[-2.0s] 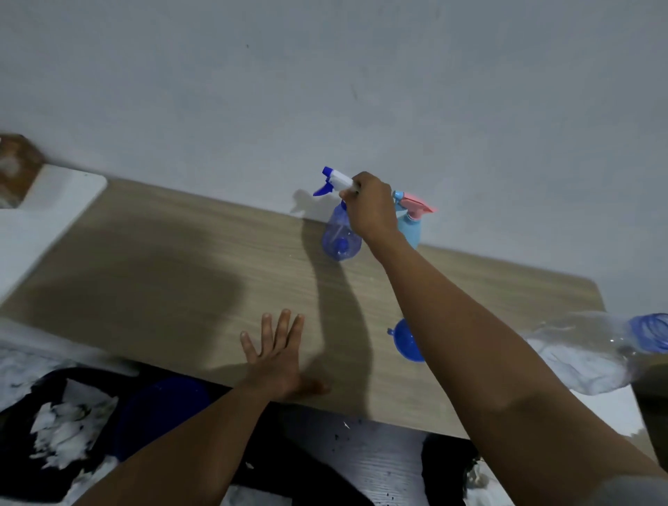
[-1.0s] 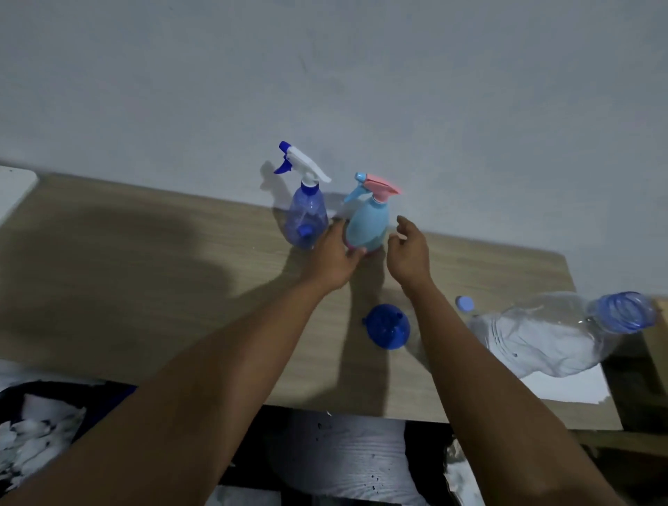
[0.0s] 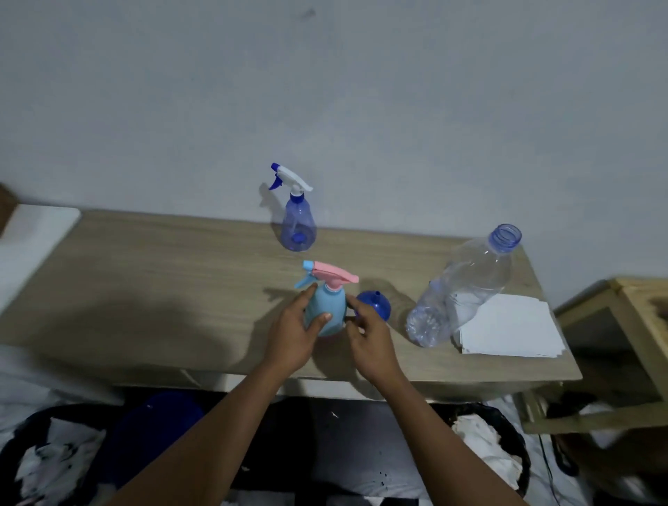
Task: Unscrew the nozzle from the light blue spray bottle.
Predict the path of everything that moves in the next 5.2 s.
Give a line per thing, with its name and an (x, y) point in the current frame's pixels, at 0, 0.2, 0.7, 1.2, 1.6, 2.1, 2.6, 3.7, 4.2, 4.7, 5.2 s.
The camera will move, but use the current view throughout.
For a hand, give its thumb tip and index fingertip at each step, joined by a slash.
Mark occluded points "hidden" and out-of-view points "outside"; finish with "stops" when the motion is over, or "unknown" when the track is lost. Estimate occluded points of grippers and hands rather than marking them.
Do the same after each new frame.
light blue spray bottle body: (327, 310) (326, 331) (321, 336) (321, 334) (323, 336) (324, 337) (323, 340) (323, 335) (315, 331) (300, 325) (301, 323)
pink and blue spray nozzle: (330, 274) (329, 297) (324, 303) (323, 303) (324, 302) (324, 302) (323, 303) (325, 274) (374, 225) (332, 292) (320, 294)
left hand: (333, 313)/(317, 284) (331, 332)/(318, 305) (324, 341)/(326, 314) (330, 339)/(326, 315) (330, 338)/(326, 313) (329, 342)/(328, 315) (329, 340)/(325, 314) (335, 342)/(326, 309) (325, 339)/(311, 301) (307, 335)/(294, 301) (307, 334)/(295, 301)
right hand: (351, 328)/(345, 299) (352, 344)/(345, 317) (316, 315)/(334, 306) (320, 312)/(327, 302) (324, 316)/(333, 301) (328, 319)/(331, 302) (316, 317)/(336, 300) (325, 292)/(333, 284) (380, 245)/(380, 256) (340, 300)/(343, 304) (343, 282)/(354, 277)

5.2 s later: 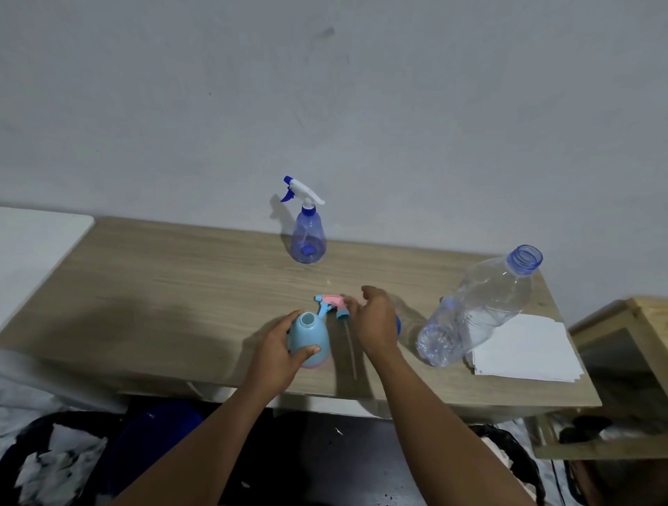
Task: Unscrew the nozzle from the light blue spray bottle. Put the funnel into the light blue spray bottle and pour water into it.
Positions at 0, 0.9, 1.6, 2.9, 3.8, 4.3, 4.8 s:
light blue spray bottle body: (310, 339) (349, 347) (349, 349) (351, 356) (353, 372) stops
blue funnel: (398, 324) (389, 316) (371, 307) (354, 315) (361, 315) stops
clear plastic water bottle: (480, 307) (480, 307) (480, 307) (474, 312) (497, 338) (519, 323) (522, 321)
left hand: (315, 350)/(303, 315) (359, 359)/(345, 316) (356, 358)/(346, 324) (365, 366)/(348, 329) (375, 348)/(354, 303) stops
right hand: (353, 297)/(364, 292) (370, 325)/(396, 298) (344, 329)/(368, 266) (462, 306)/(507, 286) (433, 338)/(431, 280) (450, 334)/(435, 279) (448, 329)/(435, 274)

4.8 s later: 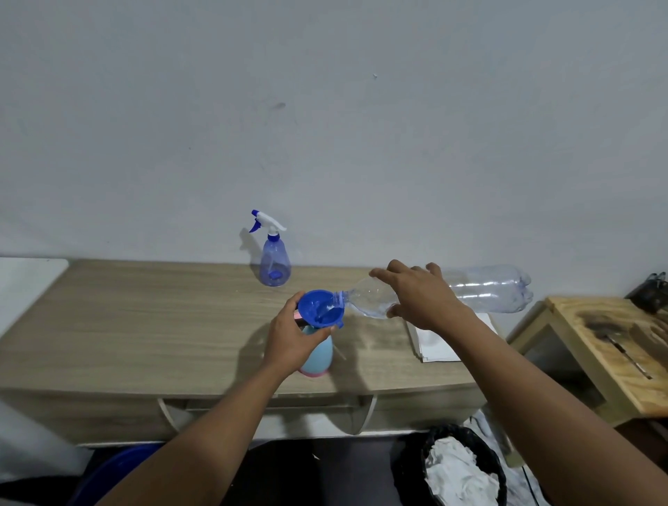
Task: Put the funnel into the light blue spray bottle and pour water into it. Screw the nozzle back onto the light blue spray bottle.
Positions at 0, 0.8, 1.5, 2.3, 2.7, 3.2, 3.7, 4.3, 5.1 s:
light blue spray bottle body: (316, 353) (317, 352) (318, 352) (314, 348) (298, 344) (299, 341) (299, 341) (296, 340) (301, 345)
pink and blue spray nozzle: (297, 315) (297, 315) (297, 315) (297, 315) (297, 315) (297, 315) (297, 315) (300, 312) (310, 250)
blue funnel: (320, 309) (320, 309) (318, 311) (326, 294) (336, 305) (366, 366) (356, 358) stops
clear plastic water bottle: (435, 292) (398, 298) (395, 288) stops
left hand: (334, 329)/(312, 295) (334, 329)/(308, 295) (327, 335)/(307, 300) (325, 340)/(314, 322) (303, 342)/(291, 323) (304, 339)/(291, 320) (304, 338)/(291, 319) (301, 340)/(289, 321) (308, 343)/(296, 325)
right hand: (387, 309)/(373, 267) (391, 287)/(417, 263) (320, 326)/(346, 285) (307, 309)/(343, 275) (316, 318)/(344, 294) (357, 383)/(371, 353) (346, 372)/(366, 341) (306, 321)/(307, 327) (312, 267)/(315, 263)

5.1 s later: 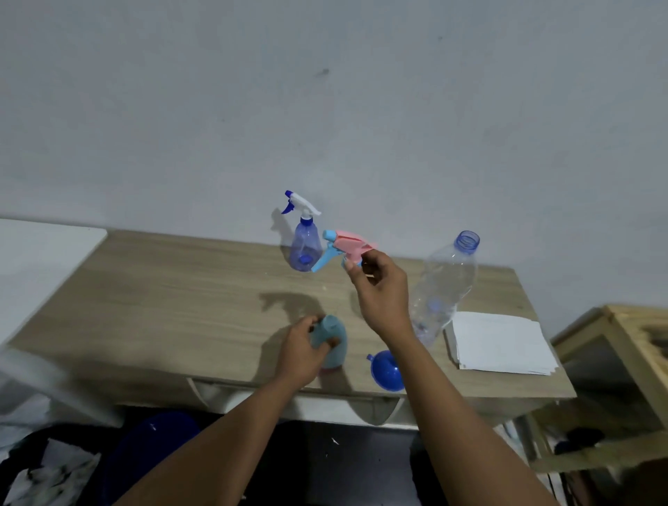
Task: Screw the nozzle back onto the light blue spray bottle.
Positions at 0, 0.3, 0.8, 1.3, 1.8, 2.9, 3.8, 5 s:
light blue spray bottle body: (330, 342) (330, 342) (327, 344) (327, 344) (325, 345) (320, 341) (321, 340) (387, 397)
pink and blue spray nozzle: (349, 245) (335, 285) (328, 312) (334, 308) (339, 309) (339, 306) (339, 305) (380, 322)
left hand: (337, 341)/(326, 319) (335, 341)/(328, 321) (326, 345)/(327, 320) (327, 349)/(327, 319) (328, 347)/(329, 325) (330, 344)/(330, 317) (329, 342)/(326, 316) (313, 371)/(287, 334)
right hand: (349, 262)/(352, 259) (335, 298)/(341, 297) (329, 323)/(330, 315) (328, 329)/(333, 315) (323, 327)/(340, 320) (322, 319)/(336, 316) (321, 319)/(337, 313) (371, 311)/(365, 336)

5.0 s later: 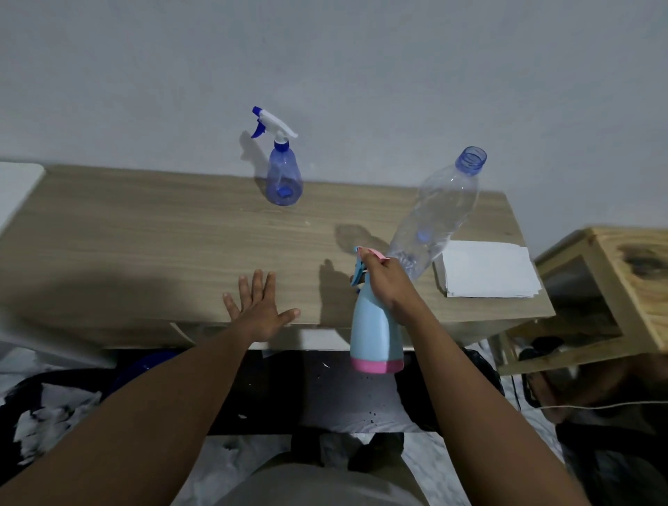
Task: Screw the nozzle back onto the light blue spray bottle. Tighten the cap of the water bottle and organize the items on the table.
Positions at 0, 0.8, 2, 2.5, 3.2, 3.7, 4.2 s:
light blue spray bottle body: (376, 329) (349, 233) (325, 180) stops
pink and blue spray nozzle: (369, 257) (354, 169) (323, 136) stops
clear plastic water bottle: (436, 217) (436, 217) (436, 217) (436, 217) (451, 214) (453, 213) (446, 216)
pale blue bottle cap: (424, 236) (424, 236) (424, 236) (424, 236) (427, 233) (462, 157) (477, 149)
left hand: (300, 309)/(271, 274) (313, 301)/(268, 259) (311, 300)/(267, 256) (319, 295)/(299, 267) (470, 231)/(416, 180) (470, 222)/(422, 179) (464, 218)/(422, 170)
right hand: (359, 246)/(353, 272) (352, 174)/(356, 186) (331, 175)/(343, 147) (408, 285)/(402, 277) (434, 239)/(430, 244) (462, 163)/(460, 151) (480, 149)/(465, 129)

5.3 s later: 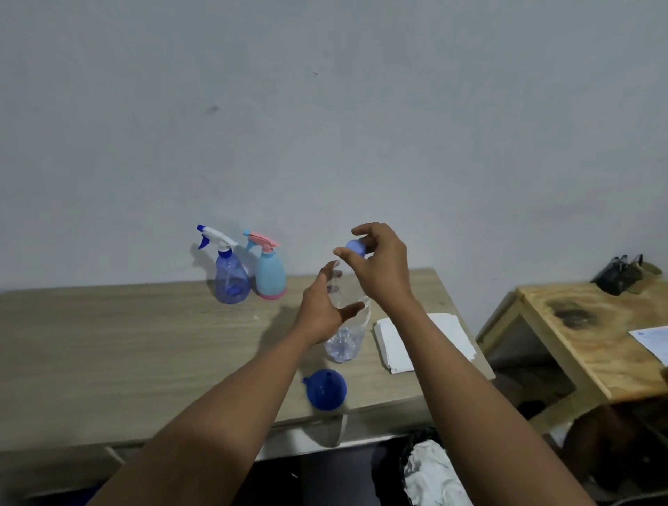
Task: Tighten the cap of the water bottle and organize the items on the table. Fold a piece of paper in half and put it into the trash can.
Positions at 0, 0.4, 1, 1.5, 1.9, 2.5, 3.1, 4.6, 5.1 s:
blue funnel: (326, 389) (326, 389) (326, 389) (328, 387) (318, 383) (300, 299) (301, 297) (316, 283) (316, 283)
clear plastic water bottle: (348, 308) (347, 307) (349, 302) (348, 300) (347, 295) (341, 242) (335, 242) (329, 240) (329, 240)
pale blue bottle cap: (355, 248) (355, 249) (357, 248) (354, 249) (352, 247) (348, 195) (339, 198) (330, 192) (330, 192)
left hand: (364, 304)/(336, 263) (364, 305)/(337, 262) (369, 312)/(330, 260) (348, 398)/(323, 364) (333, 392)/(313, 366) (305, 303)/(293, 286) (310, 314)/(301, 298) (386, 330)/(375, 322) (388, 329)/(390, 325)
right hand: (337, 249)/(352, 232) (339, 250)/(358, 245) (343, 265)/(362, 240) (338, 345)/(360, 314) (332, 339)/(353, 310) (326, 280)/(347, 260) (323, 284)/(349, 263) (466, 320)/(464, 317) (460, 324)/(454, 321)

